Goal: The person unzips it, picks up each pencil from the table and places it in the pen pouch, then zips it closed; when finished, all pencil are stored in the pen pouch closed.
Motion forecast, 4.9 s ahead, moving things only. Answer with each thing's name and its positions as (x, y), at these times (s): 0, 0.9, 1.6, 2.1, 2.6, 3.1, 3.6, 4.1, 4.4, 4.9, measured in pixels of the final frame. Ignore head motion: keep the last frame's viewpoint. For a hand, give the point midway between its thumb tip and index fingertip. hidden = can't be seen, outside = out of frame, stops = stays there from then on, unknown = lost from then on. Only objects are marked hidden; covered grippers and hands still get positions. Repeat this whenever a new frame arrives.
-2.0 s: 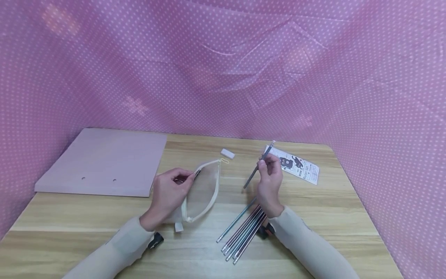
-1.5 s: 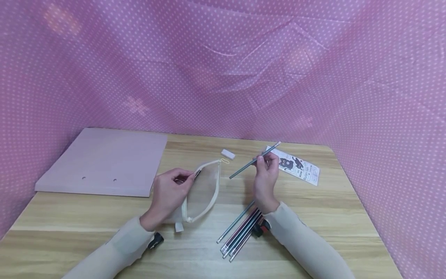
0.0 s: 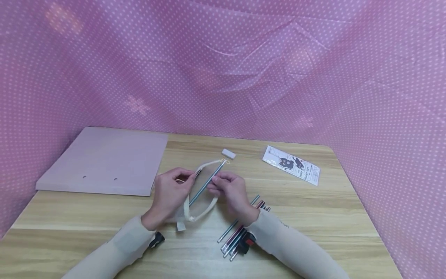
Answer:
teal metallic pencil: (206, 184) (197, 190) stops
teal metallic pencil: (238, 219) (238, 219) (238, 219) (238, 219) (238, 219) (238, 219) (238, 219) (237, 215) (236, 202) (245, 176)
right hand: (209, 177) (203, 182) (224, 170) (249, 168) (233, 201) (229, 221) (231, 222) (228, 217) (226, 202) (246, 164)

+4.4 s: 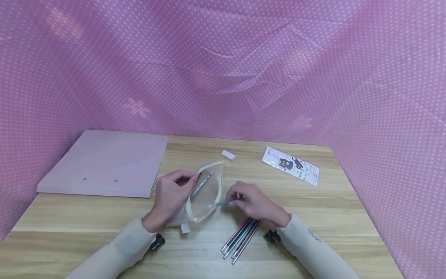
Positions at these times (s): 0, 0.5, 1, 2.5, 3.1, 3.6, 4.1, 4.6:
teal metallic pencil: (236, 202) (244, 176) (239, 168) (202, 187) (199, 190) stops
right hand: (225, 202) (245, 165) (242, 160) (203, 184) (205, 182) (211, 176) (233, 171) (224, 217)

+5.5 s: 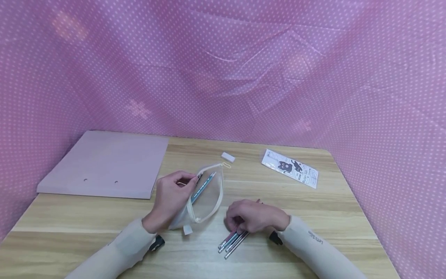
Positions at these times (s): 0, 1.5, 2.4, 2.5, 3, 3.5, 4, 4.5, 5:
red metallic pencil: (239, 225) (244, 173) (231, 173) (225, 175) (213, 185) (206, 190) (203, 192) stops
right hand: (234, 228) (245, 165) (237, 165) (231, 168) (216, 177) (209, 182) (203, 184) (205, 185) (210, 180)

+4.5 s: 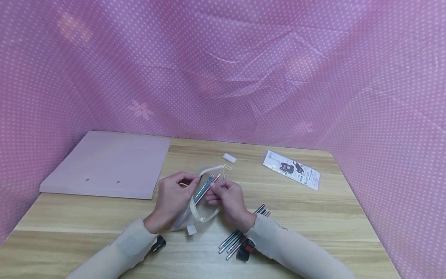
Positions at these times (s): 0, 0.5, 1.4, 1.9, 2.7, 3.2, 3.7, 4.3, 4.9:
black metallic pencil: hidden hidden (243, 229) (243, 229) (244, 222) (244, 215) (246, 193) (246, 176) (235, 174)
right hand: (207, 186) (212, 181) (238, 179) (230, 228) (237, 228) (233, 219) (235, 181) (249, 160) (240, 164)

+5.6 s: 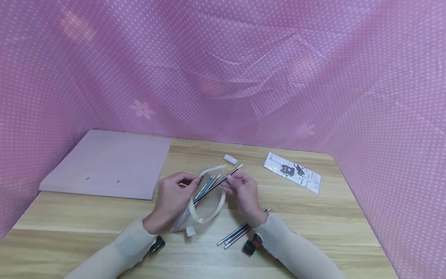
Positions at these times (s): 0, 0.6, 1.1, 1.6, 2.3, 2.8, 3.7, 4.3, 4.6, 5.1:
black metallic pencil: (217, 184) (207, 193) (204, 194) stops
blue metallic pencil: (241, 227) (241, 227) (241, 227) (241, 227) (241, 227) (241, 227) (246, 226) (248, 208) (249, 185) (258, 166)
right hand: (225, 177) (210, 187) (213, 183) (225, 177) (257, 176) (236, 223) (243, 226) (239, 210) (244, 186) (256, 163)

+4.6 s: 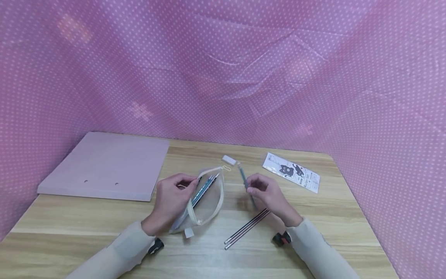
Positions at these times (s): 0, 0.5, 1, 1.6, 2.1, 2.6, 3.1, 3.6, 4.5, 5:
blue metallic pencil: (247, 186) (256, 167) (246, 167) (223, 178) (213, 184) (207, 191) (205, 192) stops
right hand: (242, 187) (254, 164) (245, 166) (223, 177) (212, 184) (203, 193) (203, 192) (218, 180) (247, 204) (244, 223)

